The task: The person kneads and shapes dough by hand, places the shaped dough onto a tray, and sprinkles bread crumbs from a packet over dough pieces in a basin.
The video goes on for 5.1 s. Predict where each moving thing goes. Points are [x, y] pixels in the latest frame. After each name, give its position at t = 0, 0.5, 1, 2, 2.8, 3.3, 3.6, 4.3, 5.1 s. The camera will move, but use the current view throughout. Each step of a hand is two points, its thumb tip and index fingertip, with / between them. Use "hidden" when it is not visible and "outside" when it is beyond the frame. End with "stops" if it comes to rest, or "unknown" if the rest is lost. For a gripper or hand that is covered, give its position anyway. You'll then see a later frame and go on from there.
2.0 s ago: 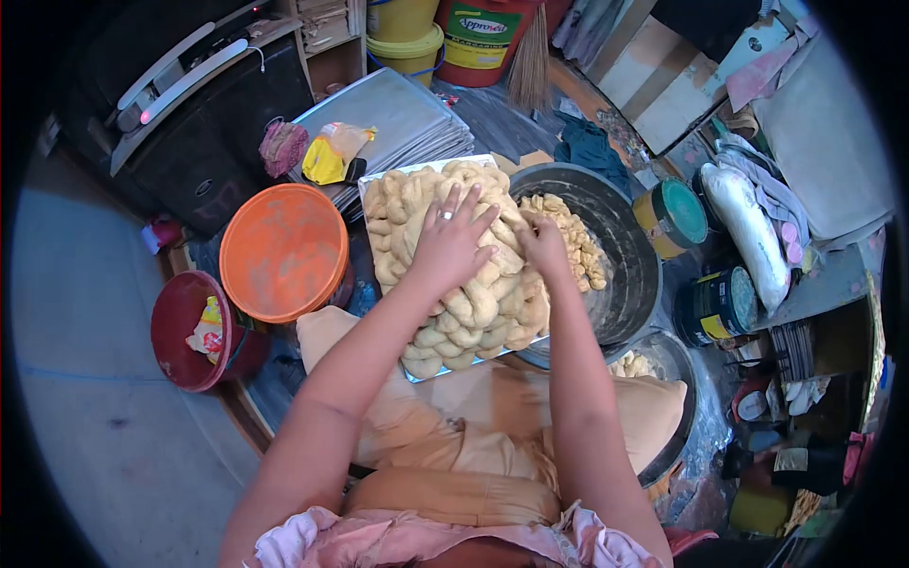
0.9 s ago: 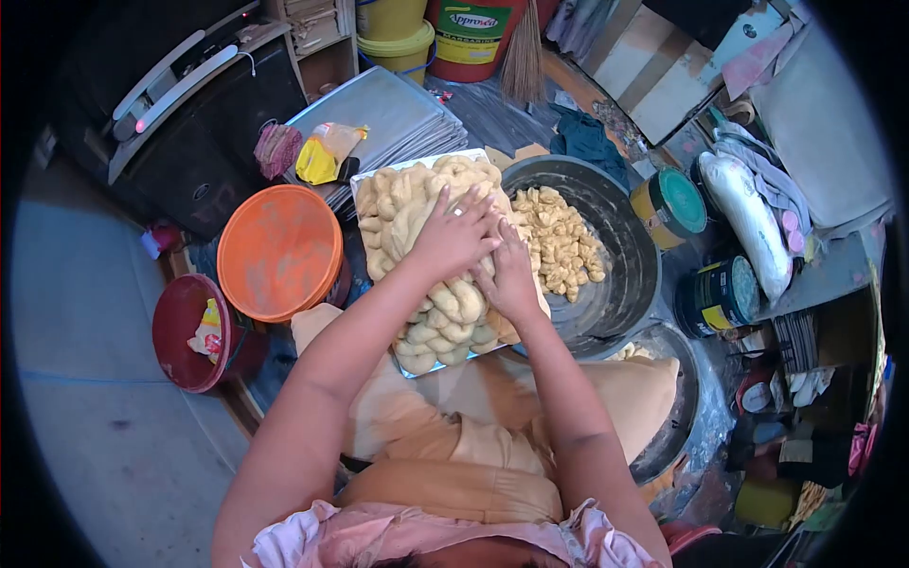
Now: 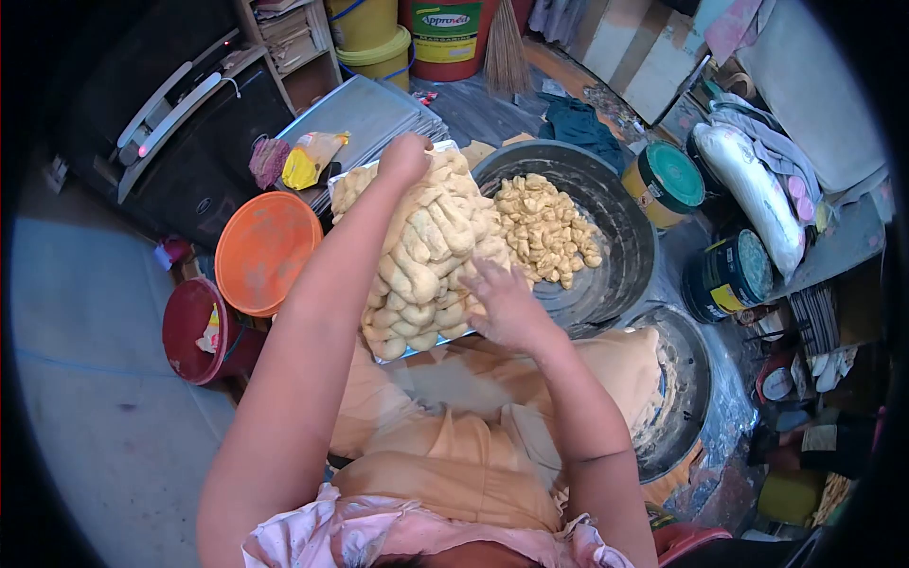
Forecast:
yellow and clear bread crumbs packet: [311, 158] [311, 158] [311, 158] [311, 158] [311, 158] [311, 158] [313, 154] [301, 120] [437, 314]
left hand: [428, 158]/[427, 150] [434, 148]/[427, 150] [263, 244]/[264, 247] [242, 330]/[277, 316] [285, 227]/[296, 219] [310, 158]/[316, 177] [297, 156]/[304, 159] [269, 89]/[276, 84] [364, 385]/[304, 268]
right hand: [470, 316]/[467, 276] [486, 315]/[481, 276] [469, 323]/[460, 283] [456, 339]/[450, 300] [430, 361]/[410, 327] [445, 340]/[429, 310] [462, 323]/[449, 291] [472, 326]/[464, 288] [500, 338]/[456, 340]

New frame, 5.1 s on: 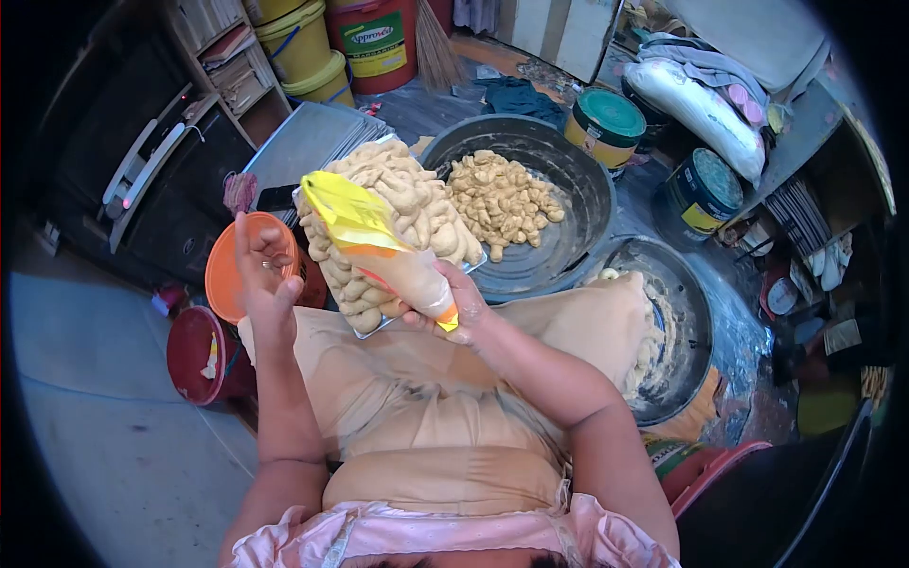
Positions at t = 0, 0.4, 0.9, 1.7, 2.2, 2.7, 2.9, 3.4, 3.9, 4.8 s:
yellow and clear bread crumbs packet: [378, 248] [327, 255] [357, 201] [397, 213] [399, 212] [400, 220] [394, 219] [385, 224] [404, 229] [496, 101]
left hand: [300, 281]/[258, 215] [286, 249]/[307, 211] [306, 191]/[320, 184] [357, 205]/[380, 221] [366, 204]/[384, 224] [372, 233]/[376, 232] [378, 239]/[375, 226] [371, 242]/[376, 229] [367, 231]/[386, 225] [372, 177]/[385, 173]
right hand: [435, 255]/[400, 269] [385, 246]/[353, 287] [518, 208]/[517, 208] [503, 173]/[507, 173] [505, 175]/[507, 176] [519, 222]/[521, 222] [508, 263]/[509, 263] [455, 291]/[458, 284] [465, 279]/[465, 294] [549, 119]/[526, 111]

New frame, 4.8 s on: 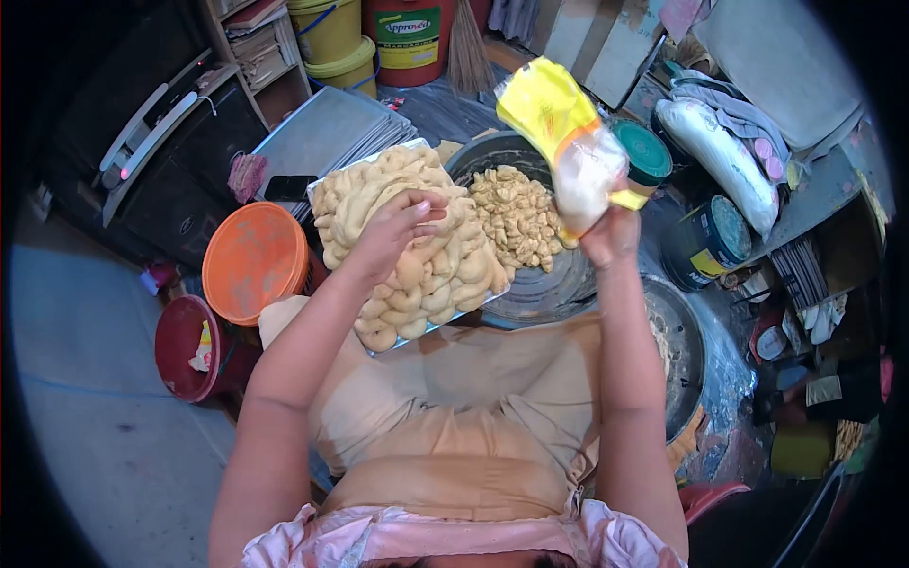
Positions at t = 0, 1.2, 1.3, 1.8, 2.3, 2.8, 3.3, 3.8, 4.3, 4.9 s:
yellow and clear bread crumbs packet: [568, 143] [595, 130] [582, 129] [583, 149] [617, 148] [586, 134] [582, 127] [553, 128] [604, 160] [627, 164]
left hand: [425, 204]/[437, 199] [468, 230]/[473, 232] [468, 231]/[474, 233] [468, 232]/[473, 236] stops
right hand: [620, 177]/[593, 158] [607, 139]/[627, 139] [600, 137]/[618, 135] [608, 153]/[616, 146] [639, 157]/[653, 155] [606, 143]/[621, 141] [595, 137]/[614, 140] [574, 133]/[588, 128] [624, 161]/[635, 155] [649, 169]/[661, 166]

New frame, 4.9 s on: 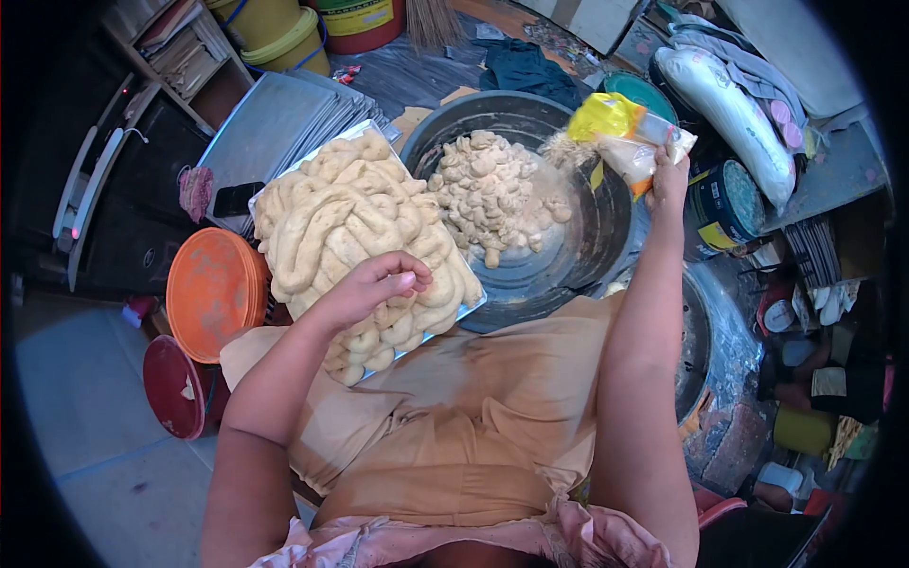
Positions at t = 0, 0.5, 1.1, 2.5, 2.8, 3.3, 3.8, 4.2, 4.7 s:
yellow and clear bread crumbs packet: [629, 138] [571, 158] [520, 116] [586, 102] [576, 100] [613, 110] [628, 126] [655, 174] [656, 192]
left hand: [412, 277]/[426, 274] [409, 280]/[421, 277] [407, 282]/[419, 276] [416, 300]/[426, 291] [409, 299]/[419, 290] [407, 294]/[418, 287] [408, 298]/[419, 290] stops
right hand: [658, 146]/[673, 141] [600, 146]/[602, 132] [547, 117]/[559, 105] [610, 118]/[631, 114] [603, 116]/[627, 108] [637, 122]/[654, 122] [662, 138]/[674, 132] [683, 177]/[694, 171] [681, 188]/[694, 184]

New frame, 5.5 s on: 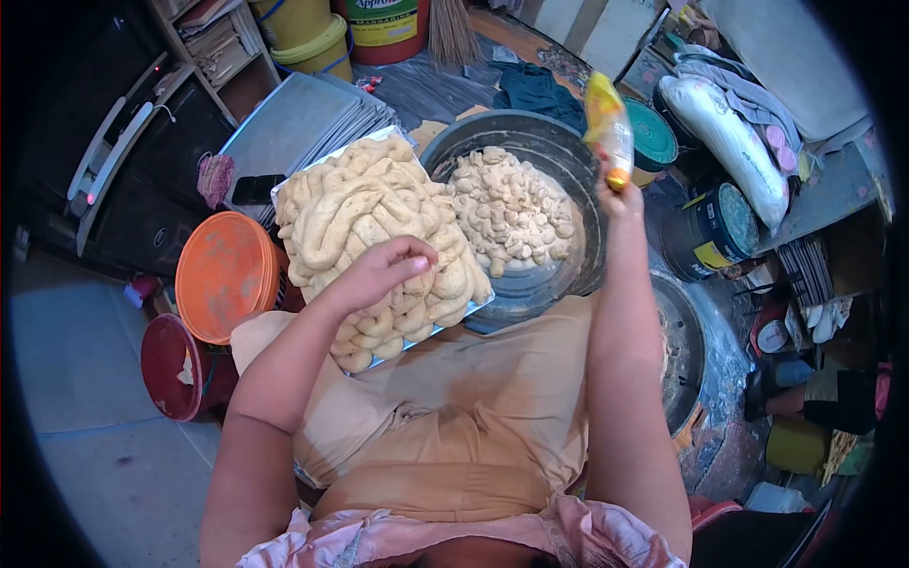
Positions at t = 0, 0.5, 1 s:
yellow and clear bread crumbs packet: [609, 131] [383, 179] [313, 123]
left hand: [424, 262]/[434, 256] [316, 183]/[290, 143] [252, 105]/[258, 107]
right hand: [627, 165]/[611, 150] [438, 165]/[421, 174] [457, 127]/[434, 138]

